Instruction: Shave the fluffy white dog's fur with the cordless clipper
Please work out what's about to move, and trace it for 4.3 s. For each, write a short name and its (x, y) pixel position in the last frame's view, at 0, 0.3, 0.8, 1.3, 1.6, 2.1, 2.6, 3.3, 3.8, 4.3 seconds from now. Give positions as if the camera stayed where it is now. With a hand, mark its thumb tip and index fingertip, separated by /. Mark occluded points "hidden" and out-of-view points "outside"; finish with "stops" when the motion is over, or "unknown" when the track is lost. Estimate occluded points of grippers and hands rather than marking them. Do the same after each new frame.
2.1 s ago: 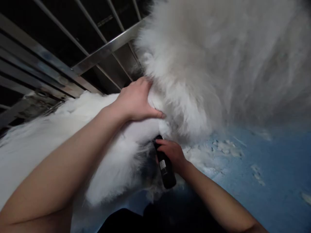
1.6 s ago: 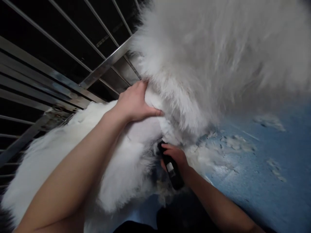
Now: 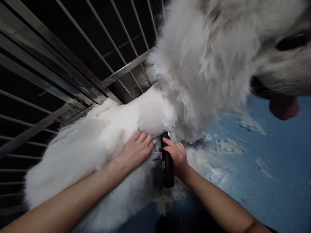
black and white cordless clipper: (167, 161) (170, 158) (177, 166) (172, 153) (172, 155) (176, 150) (183, 156) (185, 154) (176, 152) (173, 154)
left hand: (150, 142)/(147, 145) (149, 141)/(147, 145) (149, 140)/(147, 145) (148, 139)/(146, 144) (148, 139)/(147, 144) (148, 139)/(146, 144) (148, 138)/(146, 143) (148, 133)/(145, 138) (148, 127)/(145, 128) (151, 126)/(147, 128)
right hand: (163, 151)/(163, 150) (164, 150)/(166, 149) (165, 153)/(169, 150) (166, 150)/(166, 147) (167, 150)/(167, 147) (172, 145)/(170, 142) (171, 147)/(175, 142) (172, 149)/(176, 142) (166, 153)/(173, 146) (163, 153)/(169, 147)

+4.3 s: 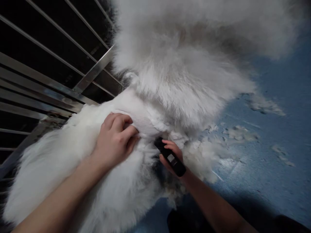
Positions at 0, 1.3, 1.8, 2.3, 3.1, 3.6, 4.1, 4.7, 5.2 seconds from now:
black and white cordless clipper: (171, 157) (173, 152) (178, 146) (178, 152) (166, 152) (167, 153) (173, 143) (185, 148) (186, 151)
left hand: (139, 132)/(134, 135) (137, 132)/(132, 133) (137, 131)/(134, 132) (135, 128)/(132, 130) (136, 129)/(133, 131) (136, 129)/(132, 130) (137, 129)/(133, 131) (151, 143)/(155, 130) (157, 127)/(150, 109)
right hand: (160, 157)/(165, 150) (164, 147)/(167, 144) (170, 142)/(173, 138) (168, 151)/(173, 142) (161, 152)/(162, 150) (164, 148)/(161, 147) (169, 142)/(168, 140) (176, 146)/(179, 141) (169, 150)/(175, 143)

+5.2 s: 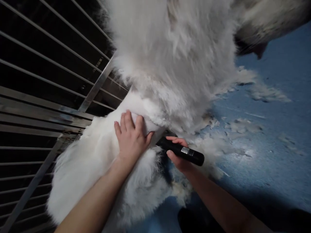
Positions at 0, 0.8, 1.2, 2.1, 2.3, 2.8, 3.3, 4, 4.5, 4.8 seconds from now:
black and white cordless clipper: (181, 151) (173, 138) (171, 136) (167, 134) (163, 136) (169, 135) (164, 136) (167, 139) (173, 144) (171, 139)
left hand: (151, 131)/(142, 117) (142, 188)/(144, 175) (146, 129)/(129, 100) (155, 119)/(136, 98) (156, 117)/(134, 98) (156, 116)/(134, 98) (155, 114)/(135, 98) (149, 129)/(135, 98) (146, 125)/(134, 100) (146, 124)/(134, 98)
right hand: (165, 151)/(170, 144) (161, 147)/(163, 136) (152, 142)/(157, 135) (148, 142)/(156, 130) (147, 143)/(152, 129) (150, 141)/(159, 127) (149, 143)/(155, 129) (155, 146)/(156, 134) (155, 150)/(157, 138) (154, 149)/(155, 135)

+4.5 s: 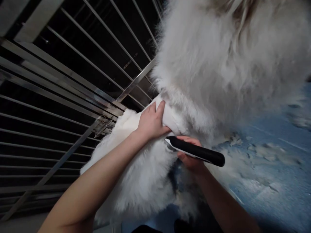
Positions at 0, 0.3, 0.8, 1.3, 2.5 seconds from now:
black and white cordless clipper: (195, 151) (195, 147) (181, 153) (189, 146) (141, 94)
left hand: (170, 127)/(163, 101) (170, 125)/(163, 99) (170, 124)/(163, 99) (171, 122)/(162, 98) (171, 145)/(164, 132)
right hand: (175, 153)/(180, 141) (175, 151)/(179, 138) (170, 155)/(172, 142) (171, 153)/(175, 141) (131, 97)/(144, 95)

